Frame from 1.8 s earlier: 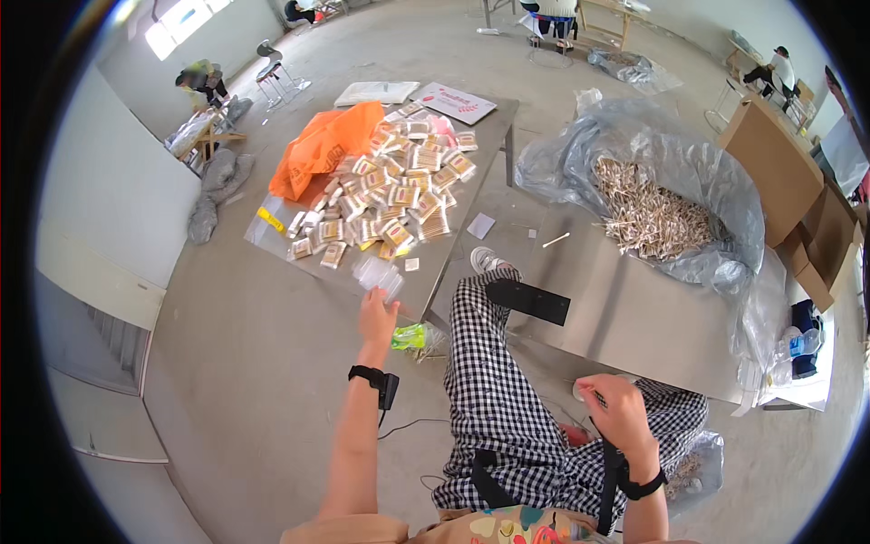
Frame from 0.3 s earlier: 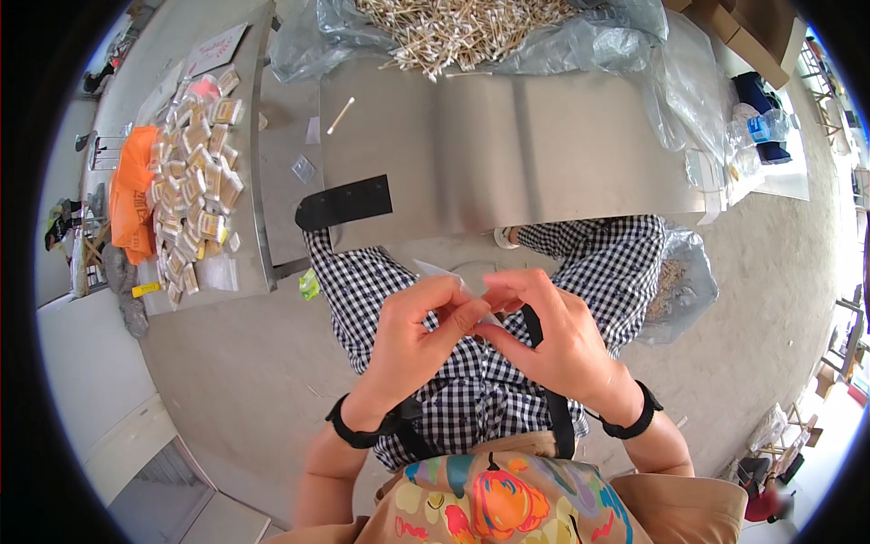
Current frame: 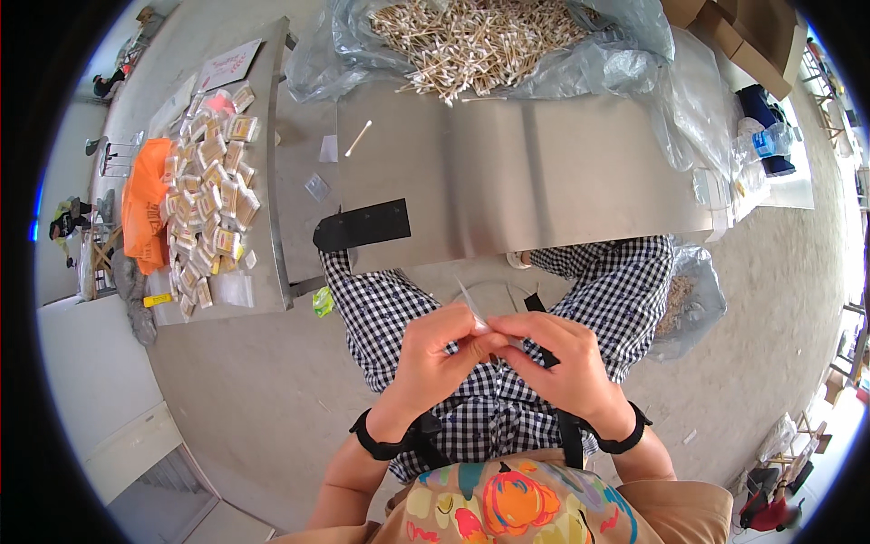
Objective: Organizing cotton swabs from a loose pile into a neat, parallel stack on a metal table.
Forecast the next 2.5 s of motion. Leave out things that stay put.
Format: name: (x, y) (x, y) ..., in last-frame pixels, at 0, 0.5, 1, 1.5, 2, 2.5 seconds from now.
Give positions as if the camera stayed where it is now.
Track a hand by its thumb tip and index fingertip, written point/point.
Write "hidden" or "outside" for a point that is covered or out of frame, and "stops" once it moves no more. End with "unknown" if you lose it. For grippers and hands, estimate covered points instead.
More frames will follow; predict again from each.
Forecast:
small clear plastic bag: (472, 307) (465, 307) (434, 338) (331, 242) (337, 237) (337, 234)
left hand: (501, 339)/(493, 340) (472, 329)/(461, 345) (439, 350)/(425, 317) (324, 248)/(319, 236) (336, 258)/(322, 206) (333, 254)/(325, 200)
right hand: (497, 355)/(495, 324) (481, 328)/(488, 321) (437, 337)/(430, 322) (527, 302)/(520, 284) (567, 294)/(564, 272) (634, 317)/(638, 299)

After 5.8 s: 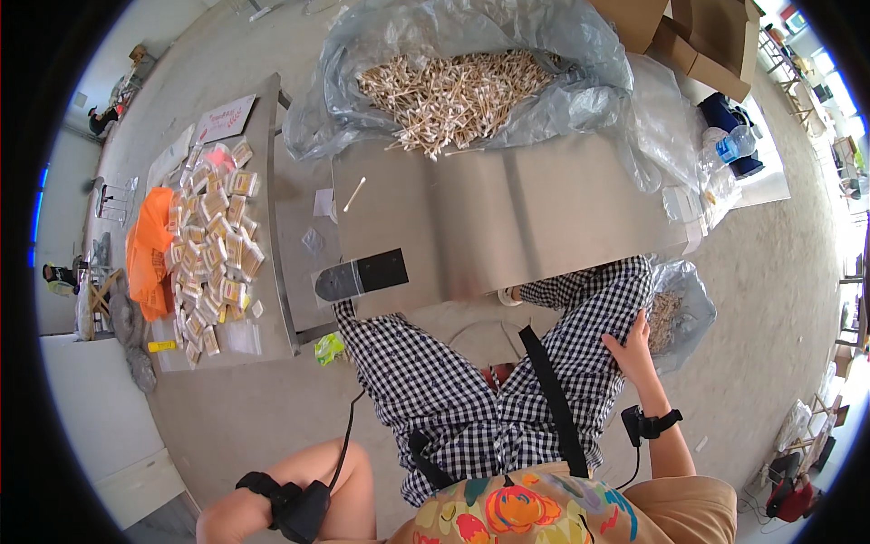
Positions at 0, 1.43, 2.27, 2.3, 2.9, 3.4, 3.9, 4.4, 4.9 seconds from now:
right hand: (603, 337)/(645, 309) (464, 162)/(461, 142) (472, 15)/(453, 19) (458, 33)/(444, 35) (419, 163)/(405, 159) (383, 534)/(380, 518) outside/(386, 535) (389, 526)/(394, 512) (420, 404)/(442, 396)

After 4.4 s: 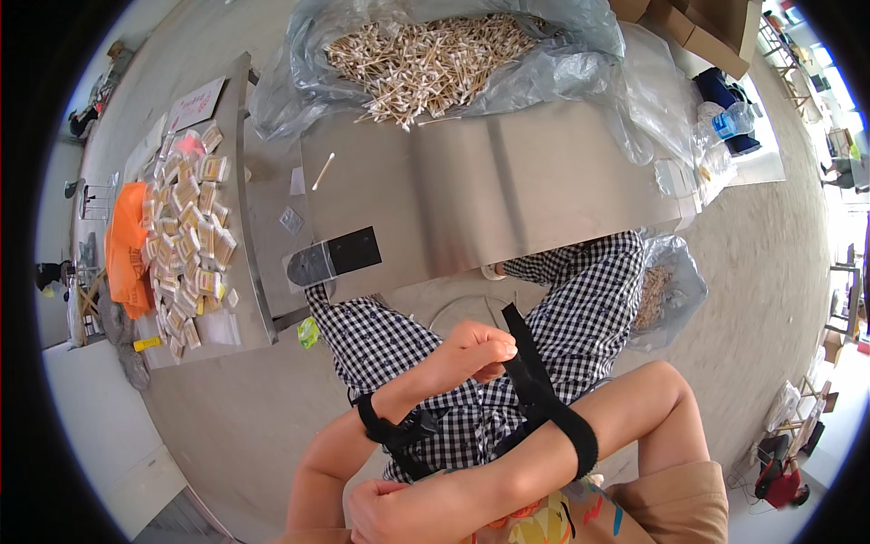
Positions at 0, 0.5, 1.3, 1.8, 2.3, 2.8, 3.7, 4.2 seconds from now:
left hand: (509, 348)/(503, 368) (437, 328)/(448, 364) (510, 322)/(497, 354) (533, 403)/(559, 372) (535, 455)/(565, 441) (575, 475)/(560, 458) (540, 407)/(536, 417) (543, 427)/(528, 419)
right hand: (370, 526)/(374, 512) (388, 405)/(410, 398) (468, 397)/(492, 353) (383, 529)/(385, 510) outside outside outside/(426, 541) outside/(419, 539)

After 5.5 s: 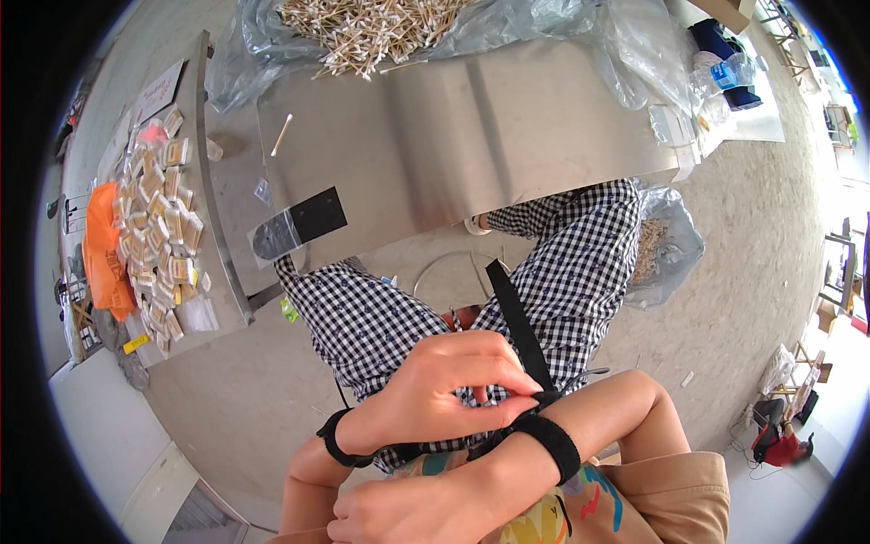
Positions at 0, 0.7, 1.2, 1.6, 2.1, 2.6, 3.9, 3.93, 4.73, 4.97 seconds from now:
left hand: (519, 406)/(529, 389) (480, 335)/(493, 321) (160, 237)/(144, 188) (287, 167)/(269, 142) (296, 154)/(306, 129) (573, 438)/(562, 425) (504, 443)/(492, 427) (502, 445)/(490, 429) (518, 406)/(494, 388) (530, 366)/(510, 347)
right hand: outside (328, 225)/(328, 261) (386, 432)/(343, 340) (370, 388)/(368, 344) (396, 396)/(384, 341) (400, 401)/(392, 377) (329, 397)/(345, 363) (328, 394)/(344, 362) (331, 306)/(345, 304) (335, 308)/(343, 305)

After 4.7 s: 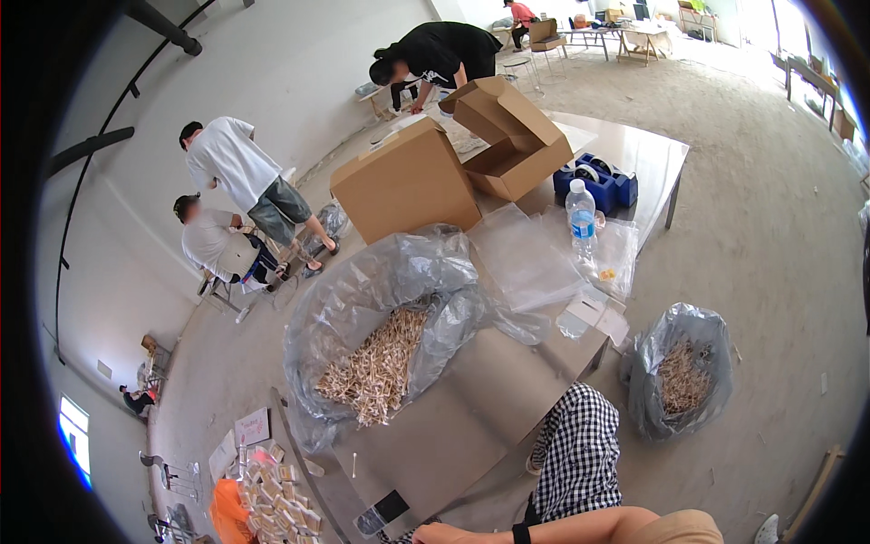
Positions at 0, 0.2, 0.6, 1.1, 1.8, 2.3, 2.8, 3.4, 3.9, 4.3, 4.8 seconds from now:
left hand: outside outside/(501, 539) (451, 487)/(441, 491) (414, 478)/(402, 488) (360, 486)/(364, 506) (361, 477)/(368, 486) (231, 543)/outside unknown
right hand: outside outside outside outside outside outside outside outside outside outside (429, 543)/outside

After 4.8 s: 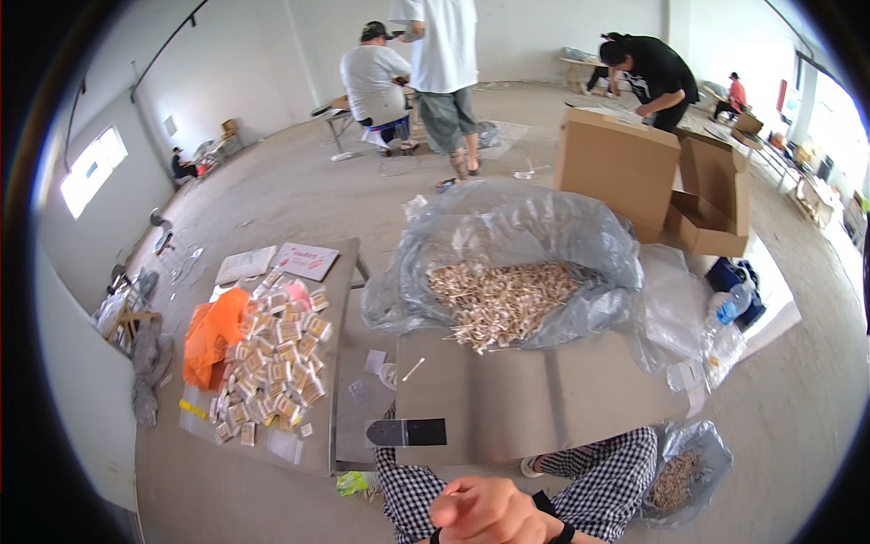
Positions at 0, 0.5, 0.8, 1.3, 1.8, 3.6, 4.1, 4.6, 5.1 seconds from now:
bunch of wooden cotton swabs: hidden hidden hidden hidden hidden hidden hidden (517, 316) (504, 348)
left hand: (429, 531)/outside outside outside (555, 518)/(543, 517) (520, 410)/(518, 432) (533, 488)/(539, 470) (567, 492)/(571, 478) (466, 395)/(461, 382) (487, 418)/(481, 405)
right hand: (457, 493)/(443, 489) (497, 515)/(477, 503) (496, 512)/(483, 497) (499, 533)/(481, 520) (498, 536)/(491, 520) (567, 388)/(562, 389) (506, 411)/(508, 407) (528, 323)/(535, 295) (528, 367)/(517, 357)

